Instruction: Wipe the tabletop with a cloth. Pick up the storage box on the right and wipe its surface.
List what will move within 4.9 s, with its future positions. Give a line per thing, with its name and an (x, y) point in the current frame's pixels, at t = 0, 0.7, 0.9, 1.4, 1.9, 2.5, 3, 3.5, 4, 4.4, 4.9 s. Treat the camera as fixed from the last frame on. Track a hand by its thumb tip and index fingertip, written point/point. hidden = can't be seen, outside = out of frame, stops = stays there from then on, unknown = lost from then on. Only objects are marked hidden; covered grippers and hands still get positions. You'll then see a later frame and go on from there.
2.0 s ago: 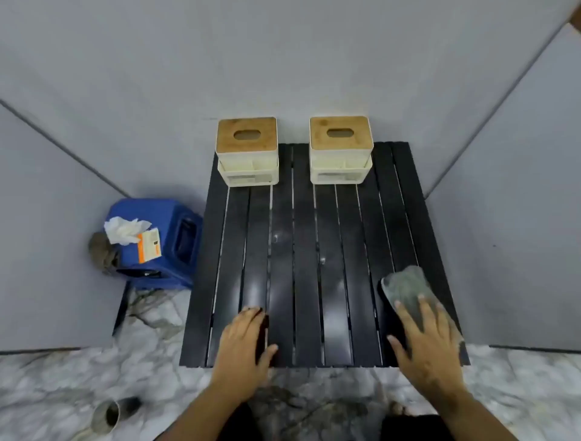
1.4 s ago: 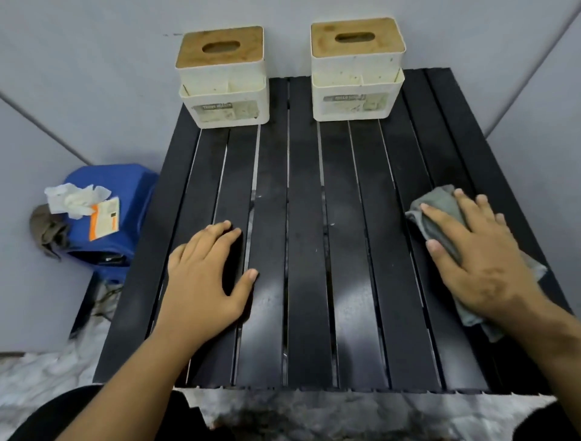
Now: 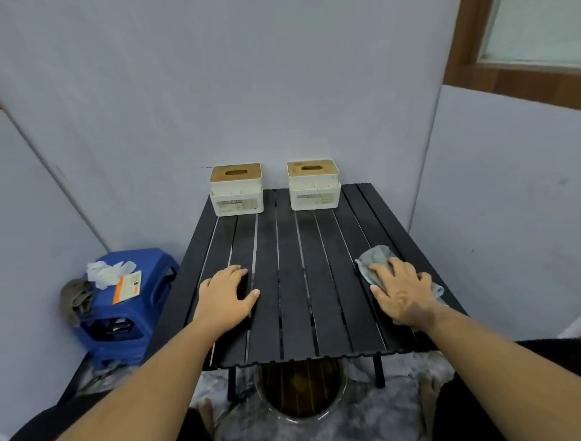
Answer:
grey cleaning cloth: (389, 270) (397, 280) (397, 280) (380, 261) (334, 189) (345, 217) (344, 298) (342, 292) (353, 286) (330, 282) (295, 278)
white storage box with wooden lid: (314, 185) (314, 185) (314, 185) (314, 186) (311, 187) (314, 213) (305, 279) (301, 285) (307, 284) stops
left hand: (256, 287)/(246, 267) (300, 194)/(287, 172) (303, 191)/(293, 173) (300, 194)/(292, 174) (298, 196)/(292, 176) (297, 227)/(290, 201) (278, 310)/(270, 280) (274, 318)/(267, 284) (277, 318)/(269, 283) (275, 317)/(265, 278) (277, 315)/(266, 275)
right hand: (372, 285)/(373, 267) (331, 196)/(344, 173) (339, 213)/(350, 195) (366, 236)/(362, 216) (319, 200)/(329, 167) (328, 234)/(338, 187) (324, 320)/(334, 254) (334, 278)/(325, 267) (330, 256)/(326, 253) (303, 256)/(301, 248) (264, 265)/(260, 256)

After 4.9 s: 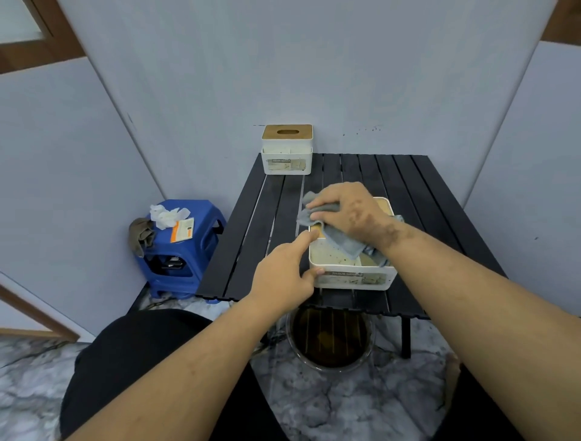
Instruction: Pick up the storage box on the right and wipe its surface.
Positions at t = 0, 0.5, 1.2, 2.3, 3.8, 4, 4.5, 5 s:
grey cleaning cloth: (343, 233) (354, 223) (369, 238) (350, 219) (405, 238) (411, 241) (394, 244) (365, 239)
left hand: (322, 264)/(315, 227) (323, 263)/(314, 228) (325, 265)/(315, 228) (328, 265)/(318, 232) (343, 260)/(319, 240) (343, 261)/(320, 240) (343, 261)/(324, 239) (332, 266)/(325, 266)
right hand: (314, 217)/(311, 208) (329, 201)/(321, 196) (350, 230)/(335, 222) (330, 210)/(326, 195) (383, 220)/(370, 205) (390, 224)/(380, 204) (381, 239)/(368, 218) (354, 236)/(342, 214)

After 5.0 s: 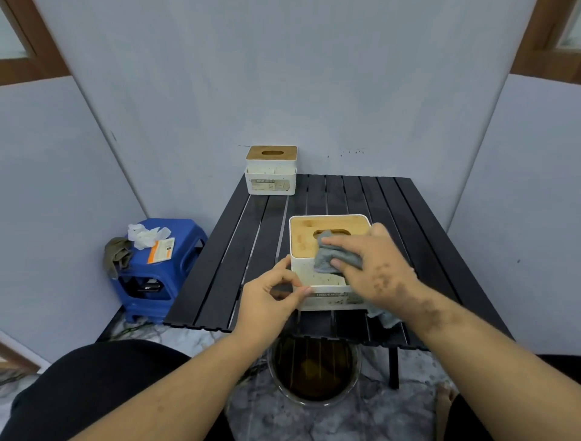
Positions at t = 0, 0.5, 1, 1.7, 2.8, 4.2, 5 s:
grey cleaning cloth: (343, 264) (325, 258) (331, 251) (387, 276) (318, 236) (402, 277) (394, 228)
white storage box with wooden lid: (330, 264) (330, 261) (327, 261) (334, 263) (330, 264) (336, 265) (336, 214)
left hand: (310, 292)/(302, 292) (310, 289)/(300, 292) (312, 288)/(299, 293) (312, 287)/(297, 292) (312, 285)/(295, 292) (303, 284)/(292, 284) (312, 213)/(299, 190)
right hand: (331, 260)/(319, 237) (298, 227)/(291, 221) (301, 230)/(287, 219) (363, 263)/(346, 246) (318, 223)/(306, 225) (383, 263)/(372, 237) (378, 207)/(374, 187)

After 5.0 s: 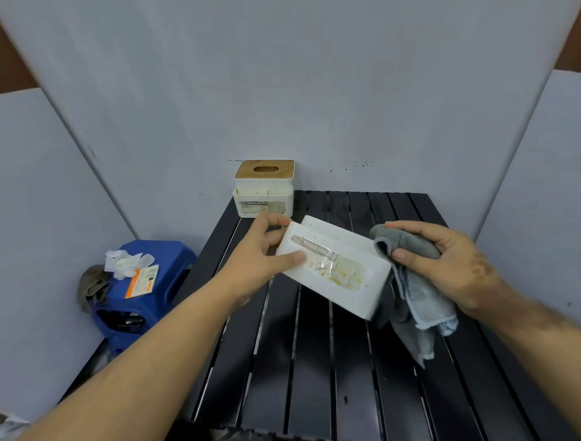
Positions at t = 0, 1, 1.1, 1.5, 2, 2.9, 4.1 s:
grey cleaning cloth: (416, 286) (373, 347) (378, 344) (376, 316) (360, 319) (360, 319) (367, 307)
white storage box with wooden lid: (336, 266) (304, 297) (304, 297) (306, 299) (304, 299) (306, 298) (310, 299)
left hand: (305, 260)/(290, 227) (283, 259)/(287, 229) (275, 255)/(280, 219) (297, 312)/(297, 249) (294, 311)/(298, 254) (294, 312)/(299, 257) (295, 312)/(303, 258)
right hand: (393, 255)/(387, 227) (348, 308)/(361, 273) (349, 305)/(362, 274) (358, 311)/(341, 271) (338, 301)/(345, 288) (330, 313)/(334, 283) (348, 316)/(355, 289)

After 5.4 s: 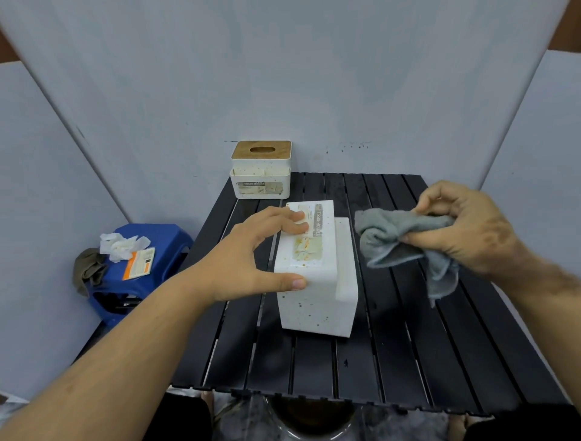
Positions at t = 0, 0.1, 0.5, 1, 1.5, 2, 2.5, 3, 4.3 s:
grey cleaning cloth: (401, 240) (401, 232) (358, 236) (357, 241) (376, 239) (365, 237) (350, 232) (353, 230) (389, 236)
right hand: (400, 241)/(417, 216) (396, 232)/(410, 208) (343, 234)/(346, 217) (326, 238)/(325, 225) (350, 235)/(374, 212) (352, 229)/(359, 220) (325, 239)/(314, 224) (330, 239)/(320, 224) (388, 236)/(379, 216)

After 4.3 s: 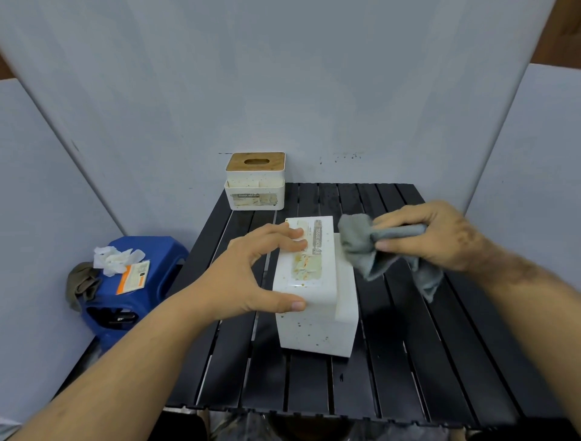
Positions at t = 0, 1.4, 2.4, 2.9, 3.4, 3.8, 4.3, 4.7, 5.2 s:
grey cleaning cloth: (381, 248) (366, 257) (343, 248) (331, 231) (317, 215) (319, 212) (316, 235) (359, 241) (345, 254)
white storage box with wooden lid: (315, 286) (317, 286) (313, 289) (315, 287) (315, 286) (318, 287) (318, 285) (327, 285) (323, 293)
left hand: (300, 306)/(307, 250) (299, 308)/(308, 250) (292, 300)/(284, 271) (296, 298)/(286, 276) (297, 297)/(288, 273) (302, 297)/(290, 276) (308, 297)/(291, 278) (271, 246)/(274, 222) (298, 275)/(302, 222)
right hand: (380, 248)/(371, 229) (339, 255)/(342, 238) (328, 264)/(320, 229) (313, 235)/(311, 216) (300, 216)/(309, 217) (307, 211)/(318, 218) (300, 245)/(303, 238) (340, 244)/(336, 226) (320, 269)/(328, 233)

